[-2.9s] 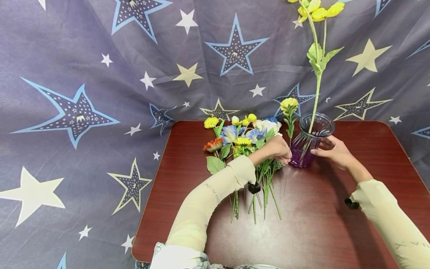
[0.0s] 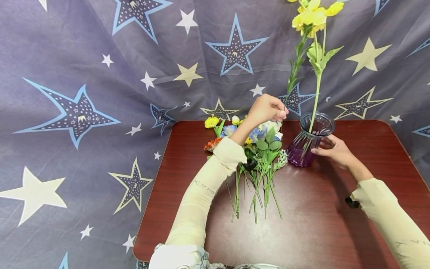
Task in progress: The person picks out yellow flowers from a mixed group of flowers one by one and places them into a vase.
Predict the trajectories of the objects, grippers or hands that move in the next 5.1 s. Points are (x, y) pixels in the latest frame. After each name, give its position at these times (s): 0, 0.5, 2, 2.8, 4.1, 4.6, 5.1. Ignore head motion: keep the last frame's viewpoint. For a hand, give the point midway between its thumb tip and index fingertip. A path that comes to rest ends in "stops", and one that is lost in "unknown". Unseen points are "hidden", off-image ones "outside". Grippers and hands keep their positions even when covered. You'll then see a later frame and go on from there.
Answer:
yellow carnation with leafy stem: (296, 63) (298, 53) (329, 31) (341, 45) (351, 71) (354, 76) (366, 88)
left hand: (280, 114) (282, 107) (310, 90) (313, 100) (319, 120) (320, 122) (317, 126)

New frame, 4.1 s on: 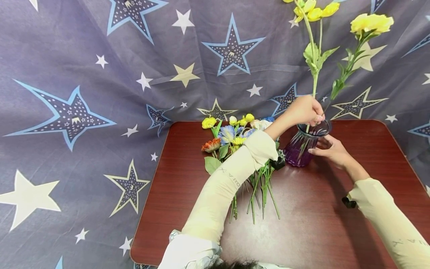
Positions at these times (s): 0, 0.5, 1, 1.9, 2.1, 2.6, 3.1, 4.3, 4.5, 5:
yellow carnation with leafy stem: (347, 72) (350, 77) (362, 88) (359, 94) (361, 99) (367, 102) (365, 101) (350, 92) stops
left hand: (315, 120) (317, 122) (314, 126) (311, 126) (311, 127) (311, 128) (312, 129) (308, 120) (308, 118) (310, 112)

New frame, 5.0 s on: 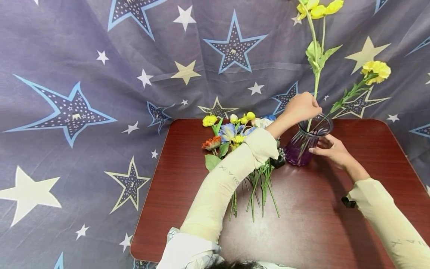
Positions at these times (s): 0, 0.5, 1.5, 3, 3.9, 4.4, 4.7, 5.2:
left hand: (312, 113) (305, 107) (271, 99) (240, 142) (240, 161) (242, 160) (242, 161) (239, 159)

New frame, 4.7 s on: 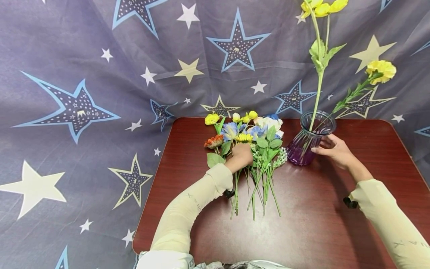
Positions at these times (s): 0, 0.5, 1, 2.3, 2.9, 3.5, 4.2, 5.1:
yellow sunflower with leafy stem: (245, 140) (245, 139) (247, 138) (248, 121) (255, 112) (263, 101) (275, 86) (302, 72)
left hand: (244, 160) (241, 158) (239, 154) (238, 137) (243, 126) (250, 113) (262, 100) (286, 89)

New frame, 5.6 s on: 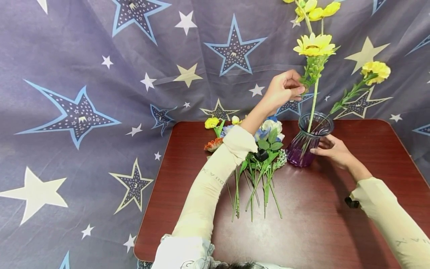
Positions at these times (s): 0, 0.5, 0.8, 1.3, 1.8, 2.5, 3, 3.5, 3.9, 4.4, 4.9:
yellow sunflower with leafy stem: (312, 72) (319, 76) (323, 79) (324, 88) (324, 98) (326, 104) (331, 108) (337, 111) (339, 114) (341, 117) (341, 118)
left hand: (297, 88) (304, 91) (306, 95) (306, 102) (306, 109) (306, 116) (310, 120) (313, 124) (315, 126) (316, 129) (314, 130)

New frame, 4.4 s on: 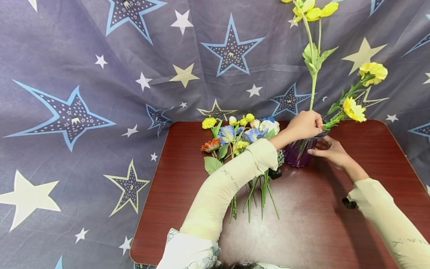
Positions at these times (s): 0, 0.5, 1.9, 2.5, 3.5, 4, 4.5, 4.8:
yellow sunflower with leafy stem: (339, 118) (338, 119) (332, 119) (324, 122) stops
left hand: (313, 130) (312, 131) (308, 127) (309, 125) (274, 110) (253, 114) (231, 127) (228, 135)

